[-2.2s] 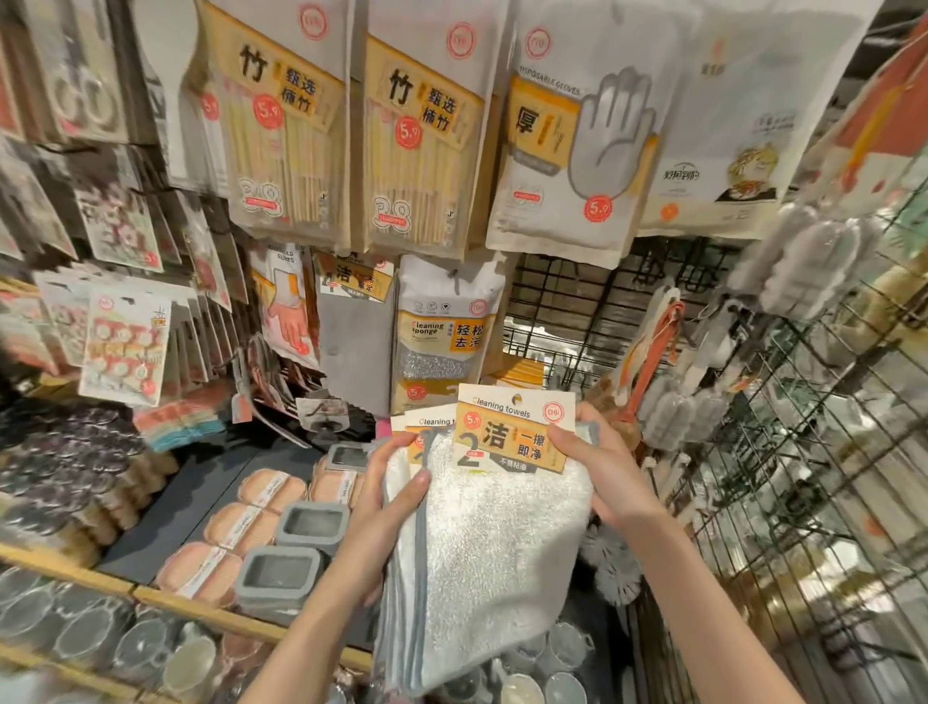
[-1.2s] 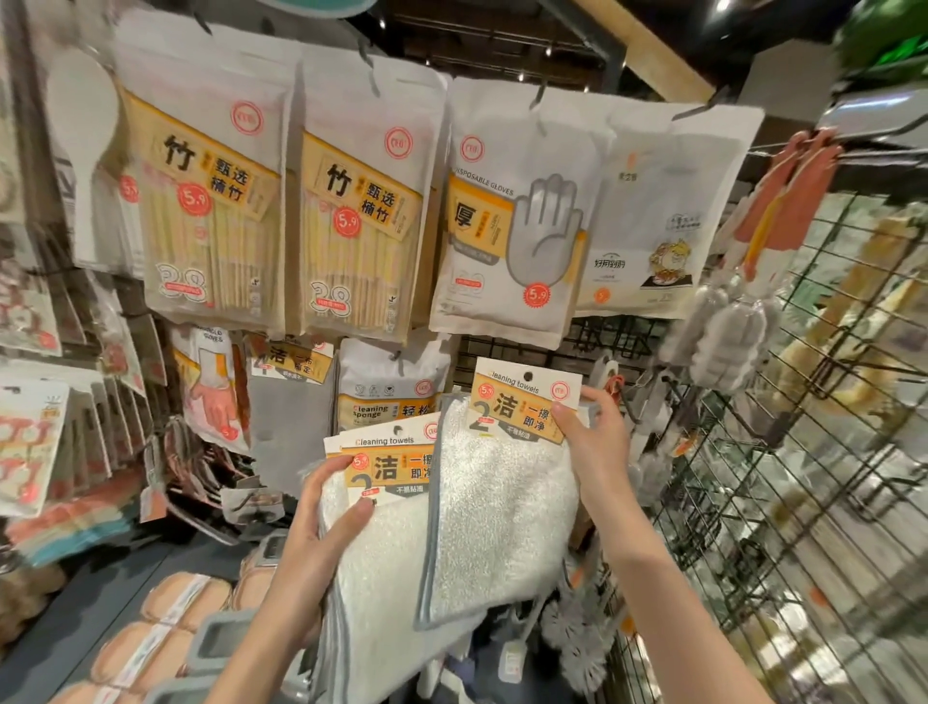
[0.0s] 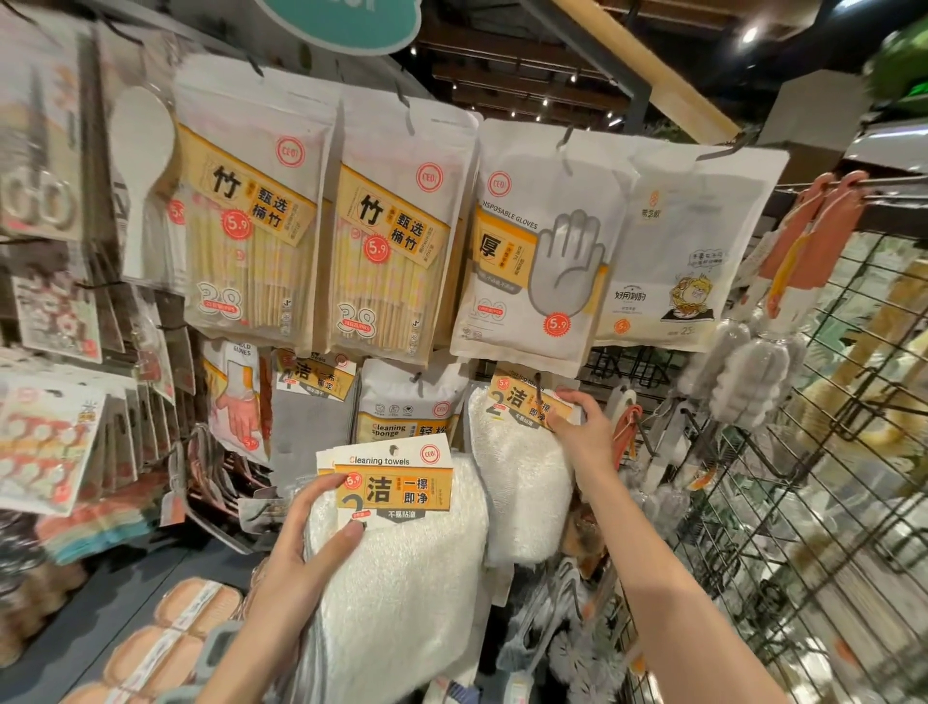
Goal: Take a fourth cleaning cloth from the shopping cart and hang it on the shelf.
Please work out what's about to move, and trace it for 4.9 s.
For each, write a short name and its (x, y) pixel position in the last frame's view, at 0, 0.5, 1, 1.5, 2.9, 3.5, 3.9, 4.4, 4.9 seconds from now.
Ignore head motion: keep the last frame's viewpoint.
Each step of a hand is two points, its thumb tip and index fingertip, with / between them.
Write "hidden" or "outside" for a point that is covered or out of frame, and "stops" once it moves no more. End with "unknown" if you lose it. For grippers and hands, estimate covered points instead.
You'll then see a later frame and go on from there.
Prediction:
white cleaning cloth with yellow label: (394, 566) (397, 657) outside outside (465, 652) (508, 538) (520, 512) (524, 464) (519, 451)
white cleaning cloth with yellow label: hidden hidden hidden hidden (353, 628) (379, 592) (384, 582) (393, 570) (394, 584)
left hand: (363, 525)/(343, 470) (385, 551)/(367, 500) (387, 584)/(364, 515) (393, 604)/(358, 513) (355, 548)/(340, 494) (359, 520)/(343, 467) (361, 513)/(346, 461) (354, 509)/(338, 459) (352, 519)/(334, 459)
right hand: (549, 417)/(554, 397) (477, 466)/(479, 437) (458, 556)/(481, 518) (488, 556)/(515, 527) (517, 506)/(558, 451) (550, 454)/(574, 429) (555, 439)/(573, 420) (550, 426)/(556, 400) (538, 437)/(553, 397)

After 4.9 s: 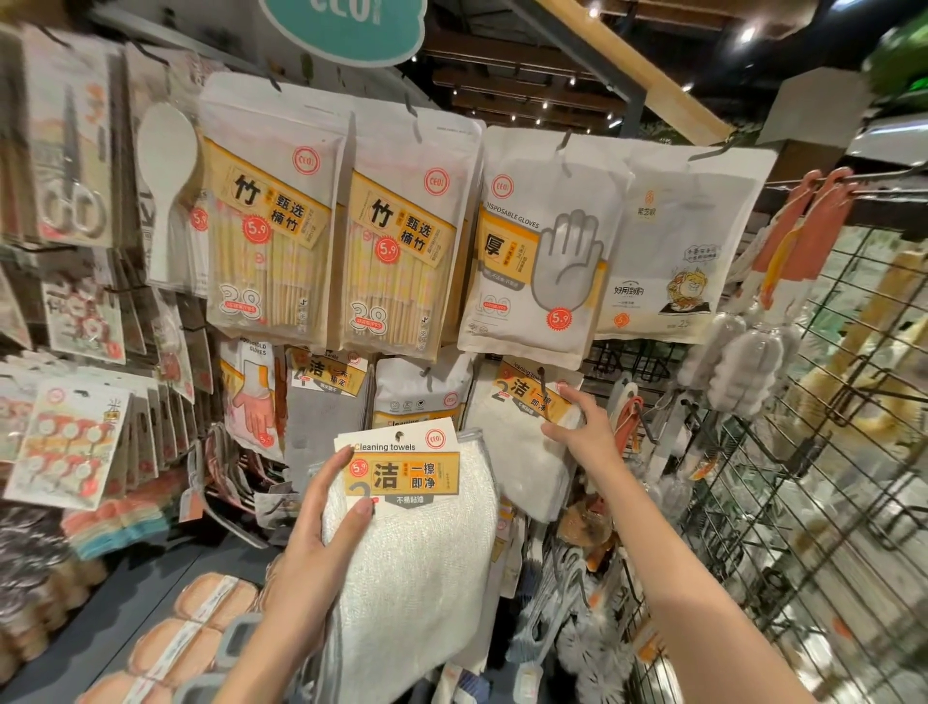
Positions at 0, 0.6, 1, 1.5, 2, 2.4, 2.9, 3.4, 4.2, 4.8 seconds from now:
white cleaning cloth with yellow label: (410, 559) (439, 603) (440, 613) (460, 637) (488, 627) (496, 576) (517, 509) (524, 486) (530, 445) (550, 433)
white cleaning cloth with yellow label: hidden hidden hidden hidden hidden (386, 582) (409, 546) (414, 543) (422, 545) (432, 581)
left hand: (370, 500)/(352, 444) (395, 527)/(381, 472) (395, 539)/(375, 479) (413, 561)/(381, 495) (398, 550)/(387, 491) (393, 518)/(382, 465) (389, 482)/(377, 437) (382, 482)/(368, 440) (374, 490)/(358, 442) (382, 510)/(367, 460)
right hand: (543, 427)/(557, 390) (488, 471)/(493, 427) (465, 520)/(486, 453) (500, 522)/(532, 496) (521, 503)/(550, 476) (529, 473)/(563, 431) (555, 436)/(572, 416) (556, 425)/(566, 406) (553, 415)/(557, 387) (517, 437)/(524, 405)

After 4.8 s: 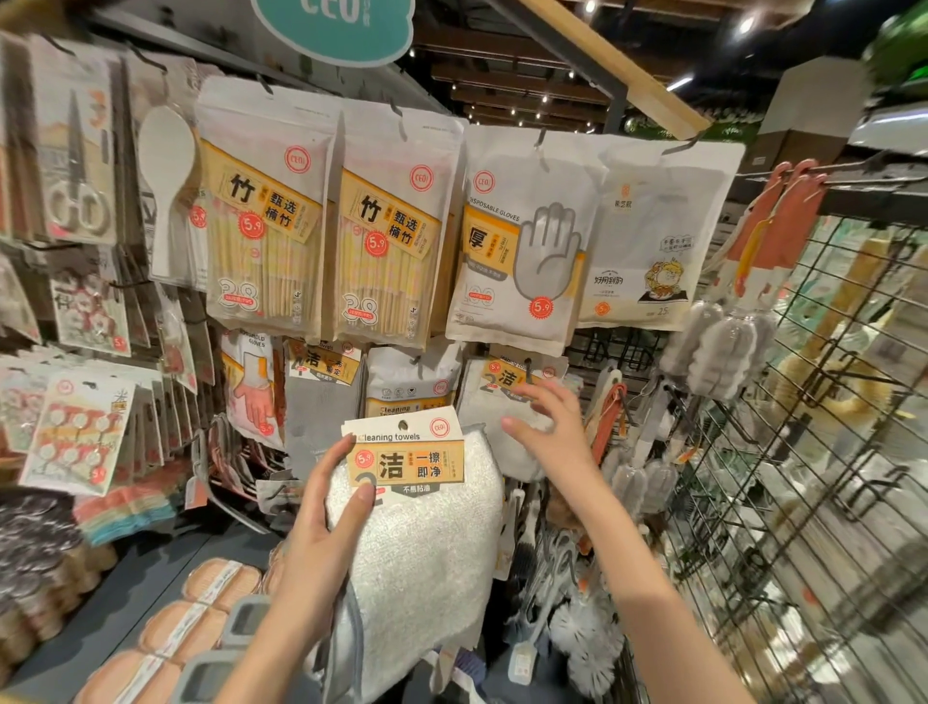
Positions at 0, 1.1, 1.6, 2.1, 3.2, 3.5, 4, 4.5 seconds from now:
white cleaning cloth with yellow label: (416, 549) (437, 597) (507, 622) (504, 597) (504, 469) (509, 442) (506, 448) (501, 429)
white cleaning cloth with yellow label: hidden hidden hidden hidden (365, 515) (353, 512) (350, 506) (358, 496)
left hand: (370, 484)/(356, 439) (388, 515)/(334, 456) (424, 532)/(404, 480) (400, 507)/(407, 470) (343, 460)/(333, 417) (331, 462)/(322, 416) (325, 455)/(316, 409) (333, 445)/(322, 401)
right hand: (499, 418)/(505, 388) (455, 508)/(488, 461) (513, 493)/(552, 467) (523, 478)/(554, 454) (541, 410)/(563, 397) (544, 408)/(566, 394) (547, 413)/(542, 392) (509, 410)/(537, 373)

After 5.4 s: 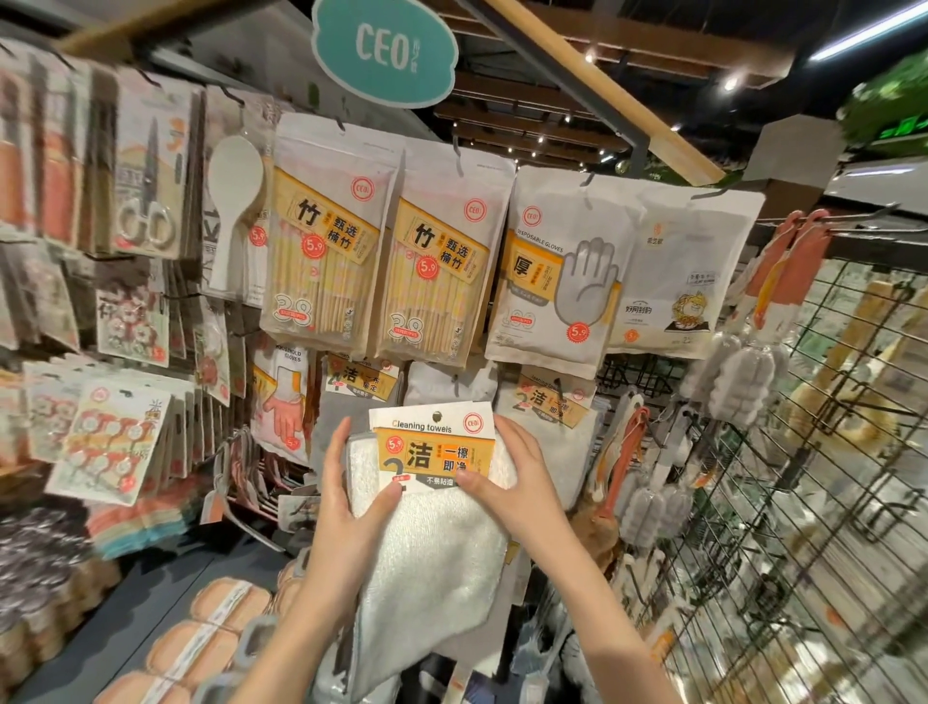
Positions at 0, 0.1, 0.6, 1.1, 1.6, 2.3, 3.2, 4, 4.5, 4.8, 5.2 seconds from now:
white cleaning cloth with yellow label: (428, 537) (433, 552) (530, 639) (629, 693) (580, 592) (590, 504) (586, 450) (678, 414) stops
white cleaning cloth with yellow label: hidden hidden hidden hidden (405, 536) (441, 513) (447, 494) (475, 503) (480, 513) (485, 517) (493, 526)
left hand: (408, 480)/(352, 412) (410, 482)/(349, 414) (425, 499)/(374, 436) (444, 496)/(398, 442) (415, 476)/(400, 426) (408, 461)/(394, 411) (411, 450)/(398, 401) (441, 455)/(414, 400) (447, 463)/(418, 407) (450, 465)/(422, 413) (456, 471)/(431, 423)
right hand: (456, 475)/(486, 413) (458, 477)/(490, 413) (484, 468)/(514, 447) (510, 457)/(539, 437) (541, 454)/(562, 434) (590, 438)/(607, 414) (571, 423)/(568, 398) (538, 423)/(544, 386) (541, 443)/(518, 406) (534, 453)/(525, 407) (517, 469)/(537, 425)

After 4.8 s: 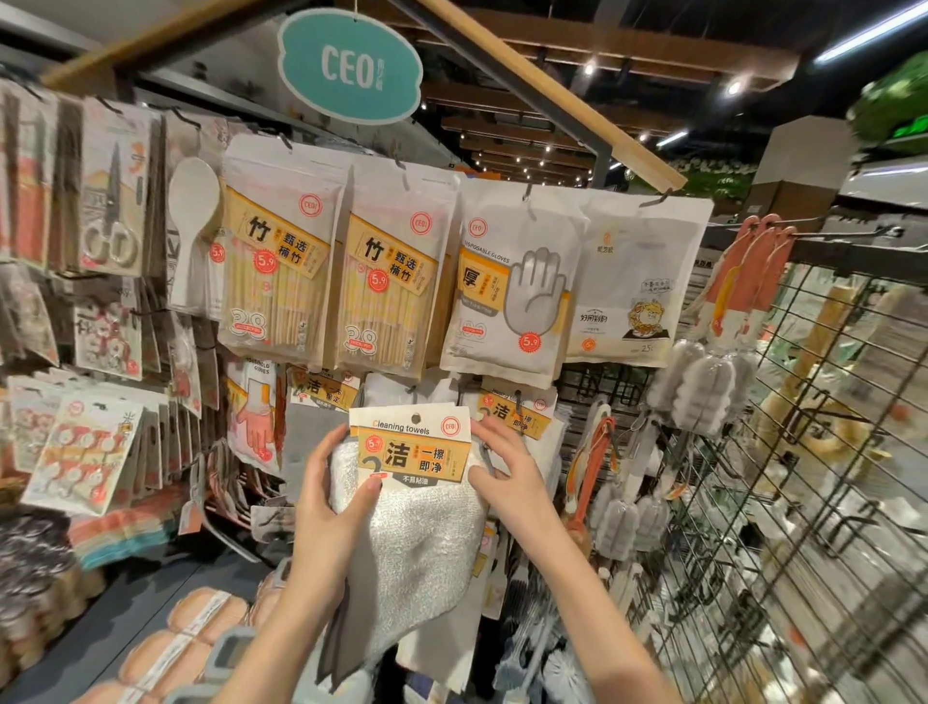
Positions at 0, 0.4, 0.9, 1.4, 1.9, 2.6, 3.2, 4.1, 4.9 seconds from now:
white cleaning cloth with yellow label: (409, 530) (416, 539) (434, 533) (469, 527) (505, 514) (512, 479) (506, 462) (518, 392) (518, 392)
white cleaning cloth with yellow label: hidden hidden hidden (375, 521) (391, 520) (402, 504) (400, 493) (435, 512) (498, 492)
left hand: (380, 477)/(352, 425) (386, 483)/(361, 435) (405, 479)/(379, 426) (371, 468)/(365, 427) (358, 464)/(355, 424) (356, 457)/(353, 416) (359, 451)/(352, 409) (396, 460)/(386, 418) (471, 446)/(480, 422)
right hand: (469, 465)/(464, 418) (449, 481)/(470, 436) (470, 467)/(496, 431) (506, 461)/(525, 427) (541, 453)/(560, 419) (537, 441)/(534, 429) (524, 440)/(531, 408) (472, 450)/(502, 390) (533, 458)/(535, 424)

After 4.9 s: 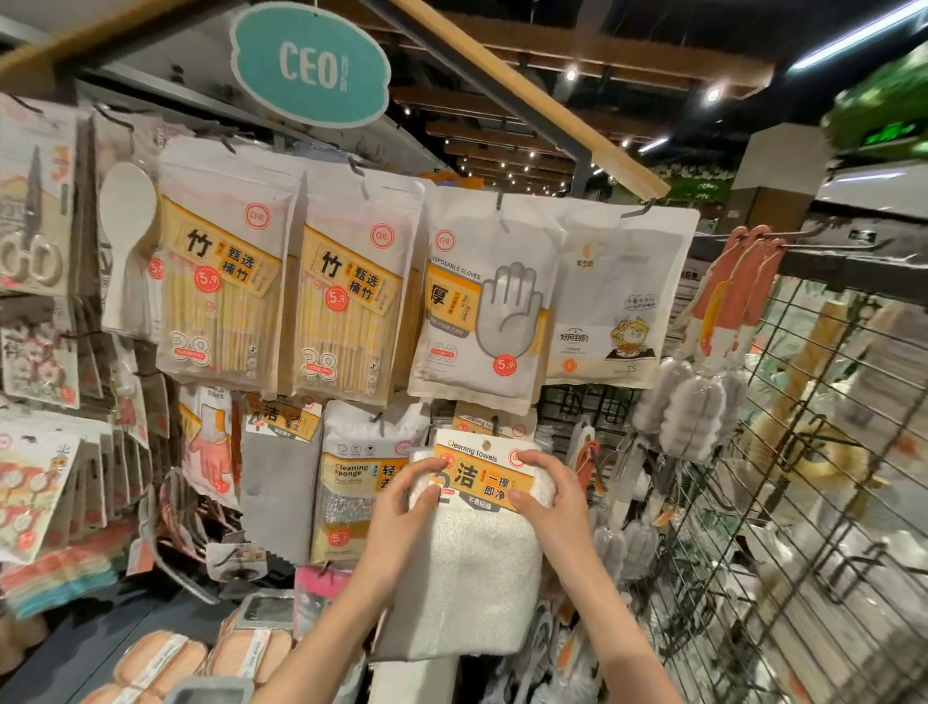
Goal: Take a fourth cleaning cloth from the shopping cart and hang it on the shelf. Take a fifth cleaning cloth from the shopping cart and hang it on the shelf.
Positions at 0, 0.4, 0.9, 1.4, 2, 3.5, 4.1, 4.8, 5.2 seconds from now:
white cleaning cloth with yellow label: (467, 544) (478, 527) (481, 498) (480, 501) (469, 528) hidden hidden hidden hidden
left hand: (440, 485)/(450, 458) (451, 490)/(460, 452) (459, 482)/(473, 429) (450, 501)/(454, 453) outside unknown
right hand: (509, 495)/(512, 458) (514, 488)/(515, 455) (530, 485)/(515, 432) (507, 495)/(518, 447) outside/(116, 621) unknown

